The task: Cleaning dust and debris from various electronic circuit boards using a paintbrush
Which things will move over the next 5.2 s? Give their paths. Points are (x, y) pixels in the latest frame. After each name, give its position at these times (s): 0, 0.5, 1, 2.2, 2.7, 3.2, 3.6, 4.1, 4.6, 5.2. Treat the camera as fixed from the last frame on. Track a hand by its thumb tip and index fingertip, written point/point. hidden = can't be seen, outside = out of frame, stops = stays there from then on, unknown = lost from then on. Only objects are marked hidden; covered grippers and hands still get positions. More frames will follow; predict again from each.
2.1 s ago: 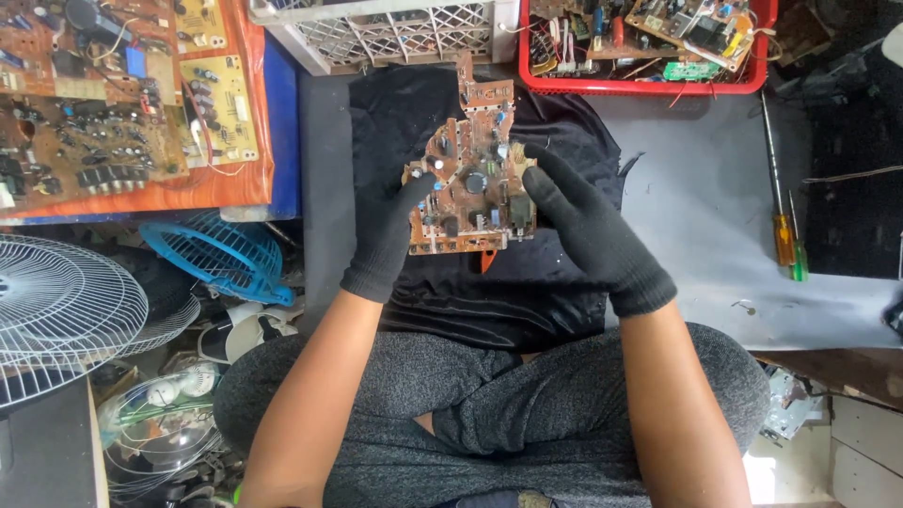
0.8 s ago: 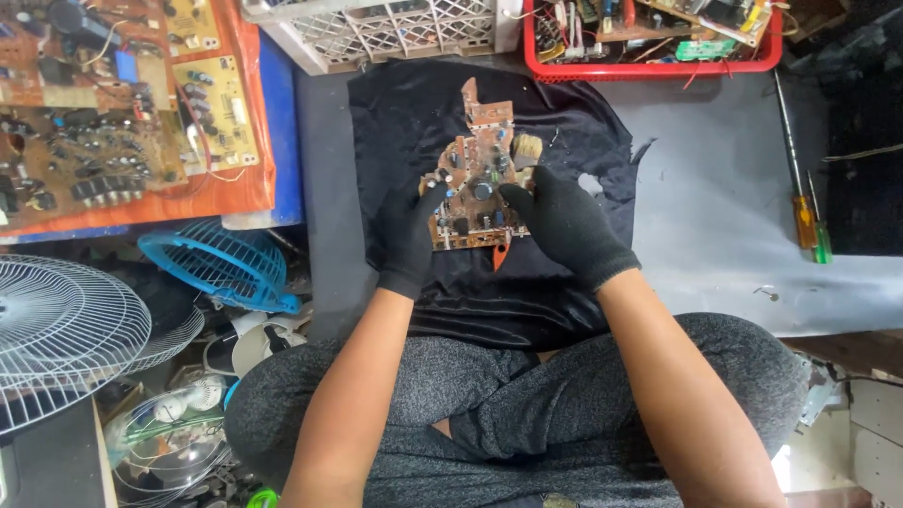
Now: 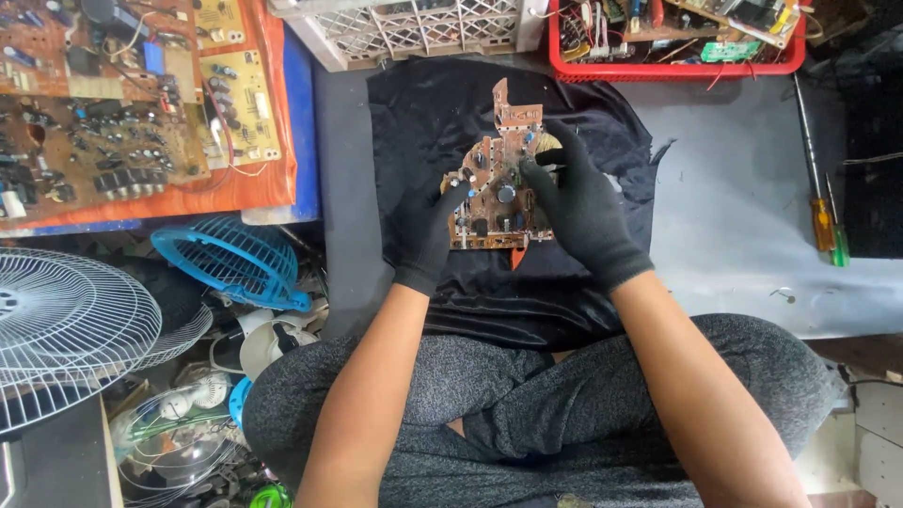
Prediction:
broken brown circuit board: (502, 179) (508, 177) (511, 177) (519, 193) (518, 193) (514, 191) (514, 179) (499, 172) (511, 187) (517, 191)
left hand: (463, 188)/(452, 185) (470, 189)/(462, 177) (471, 188)/(473, 178) (479, 196)/(477, 190) (485, 198)/(478, 167) (482, 192)/(467, 166) (475, 178)/(452, 158) (462, 177)/(442, 155) (472, 186)/(457, 157) (480, 189)/(464, 160)
right hand: (527, 171)/(551, 132) (518, 175)/(538, 171) (528, 172)/(543, 180) (508, 174)/(559, 214) (507, 174)/(559, 212) (519, 168)/(552, 207) (557, 138)/(560, 134) (574, 145)/(570, 150) (521, 167)/(552, 187) (506, 162)/(554, 192)

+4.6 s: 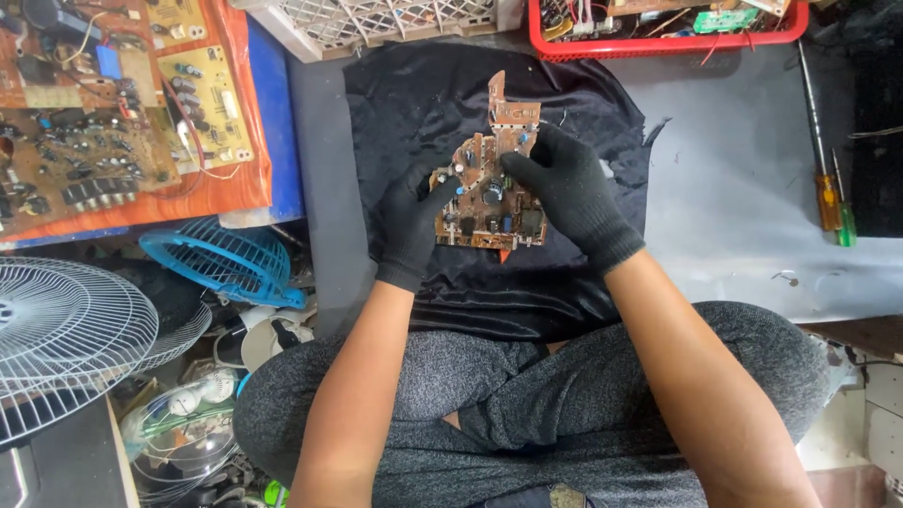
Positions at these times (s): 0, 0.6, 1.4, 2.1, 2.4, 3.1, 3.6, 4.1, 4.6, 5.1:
broken brown circuit board: (492, 176) (498, 180) (496, 179) (479, 165) (477, 161) (480, 161) (484, 160) stops
orange-handled paintbrush: (516, 212) (516, 212) (516, 212) (516, 212) (516, 212) (592, 151) (586, 159) hidden (627, 271) hidden
left hand: (454, 178)/(437, 149) (462, 180)/(445, 152) (459, 178)/(443, 150) (441, 171)/(419, 148) (445, 167)/(410, 144) (445, 168)/(412, 143) (450, 168)/(423, 145) (451, 173)/(431, 155) (447, 165)/(413, 150) (449, 170)/(421, 151)
right hand: (499, 155)/(532, 174) (481, 152)/(534, 179) (498, 142)/(521, 150) (550, 173)/(559, 178) (541, 180)/(554, 182) (568, 140)/(584, 162) (572, 181)/(572, 137) (567, 158)/(580, 125) (545, 157)/(546, 147) (584, 121)/(587, 103)

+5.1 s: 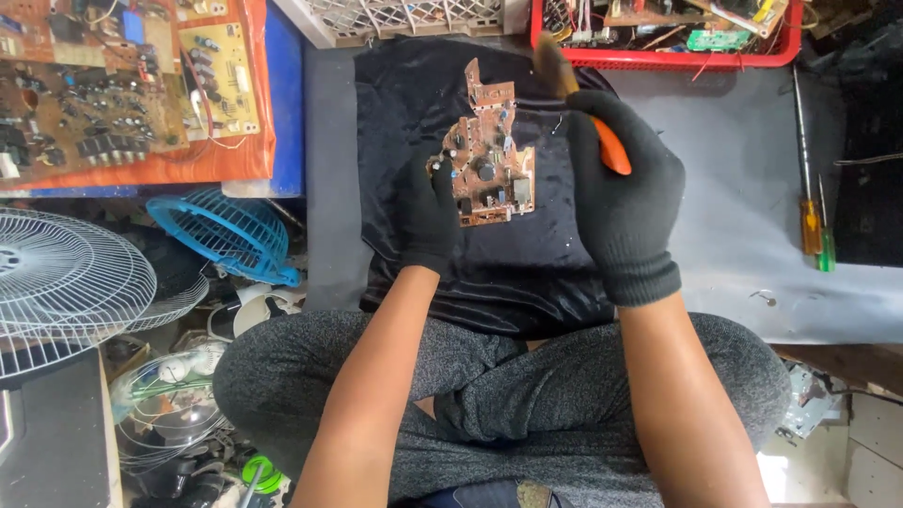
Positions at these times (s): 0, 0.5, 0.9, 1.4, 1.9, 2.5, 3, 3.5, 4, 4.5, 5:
orange-handled paintbrush: (580, 102) (541, 111) (492, 133) (475, 140) (485, 144) (560, 135) (520, 163) (513, 189) (487, 185) (504, 165) (522, 136)
right hand: (570, 117)/(573, 100) (579, 133)/(568, 130) (505, 158)/(506, 148) (497, 159)/(496, 144) (510, 170)/(509, 148) (558, 148)/(568, 134) (513, 182)/(519, 159) (514, 193)/(506, 176) (502, 199)/(493, 177) (522, 196)/(517, 167) (539, 174)/(539, 143)

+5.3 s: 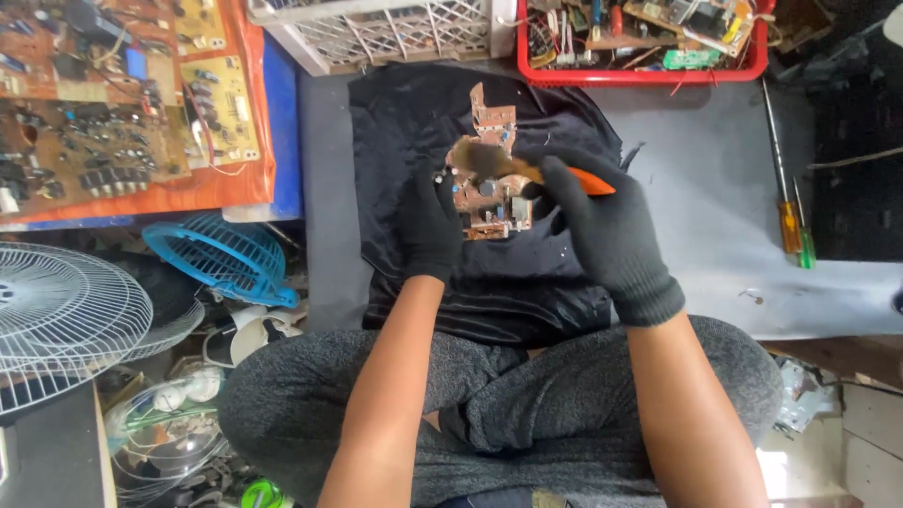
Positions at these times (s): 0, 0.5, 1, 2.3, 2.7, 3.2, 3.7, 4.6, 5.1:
orange-handled paintbrush: (529, 171) (533, 174) (524, 182) (595, 126) (556, 151) (555, 115) (570, 104) (580, 120) (604, 122)
right hand: (533, 166)/(534, 154) (538, 172)/(542, 155) (527, 182)/(531, 168) (579, 138)/(581, 122) (548, 163)/(556, 139) (543, 150)/(545, 118) (559, 137)/(567, 105) (574, 134)/(580, 112) (596, 136)/(603, 118)

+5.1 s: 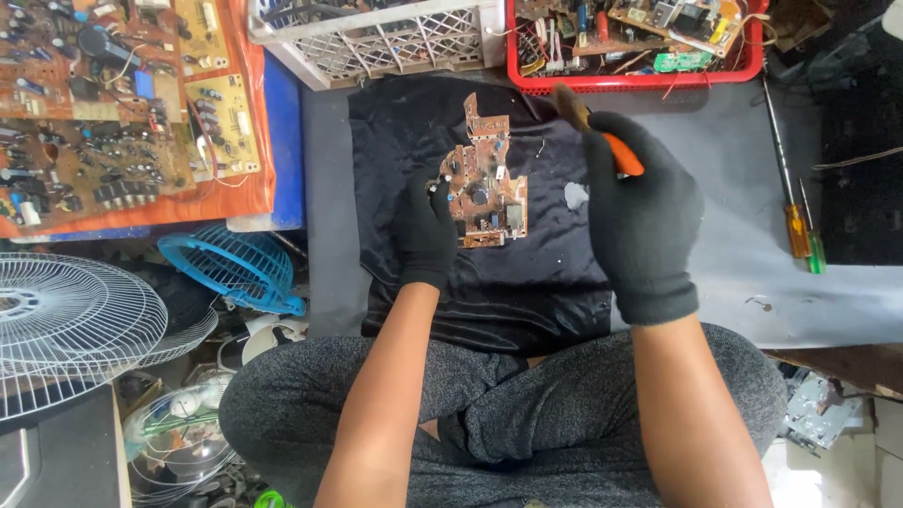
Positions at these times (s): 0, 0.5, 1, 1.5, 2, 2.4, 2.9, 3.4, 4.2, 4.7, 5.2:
orange-handled paintbrush: (594, 128) (574, 147) (545, 168) (510, 178) (530, 170) (526, 178) (535, 169) (535, 156) (535, 167) (573, 125) (531, 148)
right hand: (586, 143)/(594, 124) (576, 151)/(579, 137) (549, 156)/(555, 153) (523, 162)/(528, 163) (538, 150)/(546, 152) (532, 164)/(537, 153) (543, 156)/(550, 148) (553, 146)/(556, 139) (547, 153)/(551, 149) (578, 135)/(574, 122) (545, 138)/(533, 159)

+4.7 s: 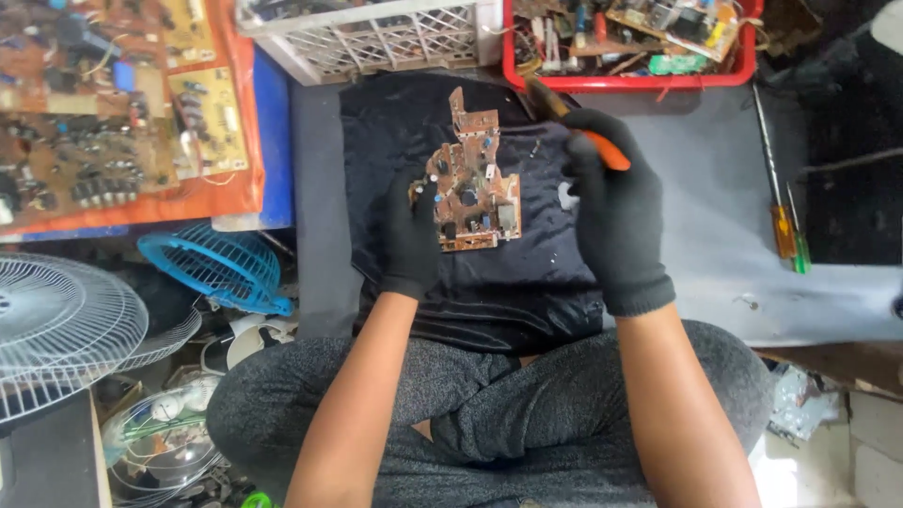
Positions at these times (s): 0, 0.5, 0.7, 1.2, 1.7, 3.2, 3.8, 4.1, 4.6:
broken brown circuit board: (470, 183) (489, 166) (495, 167) (497, 176) (496, 184) (442, 163) (451, 169) (478, 180) (501, 210)
orange-handled paintbrush: (574, 124) (533, 146) (532, 134) (571, 150) (551, 145) (533, 217) (569, 175) (632, 102) (522, 134)
left hand: (437, 184)/(419, 166) (437, 175)/(420, 152) (442, 191)/(428, 158) (452, 206)/(412, 155) (445, 206)/(413, 153) (398, 182)/(356, 160) (405, 197)/(376, 162) (419, 208)/(394, 166) (453, 214)/(422, 177)
right hand: (579, 134)/(575, 122) (548, 137)/(534, 158) (559, 133)/(546, 133) (569, 160)/(563, 141) (565, 145)/(564, 136) (585, 237)/(554, 216) (623, 188)/(609, 181) (669, 136)/(660, 131) (596, 137)/(556, 175)

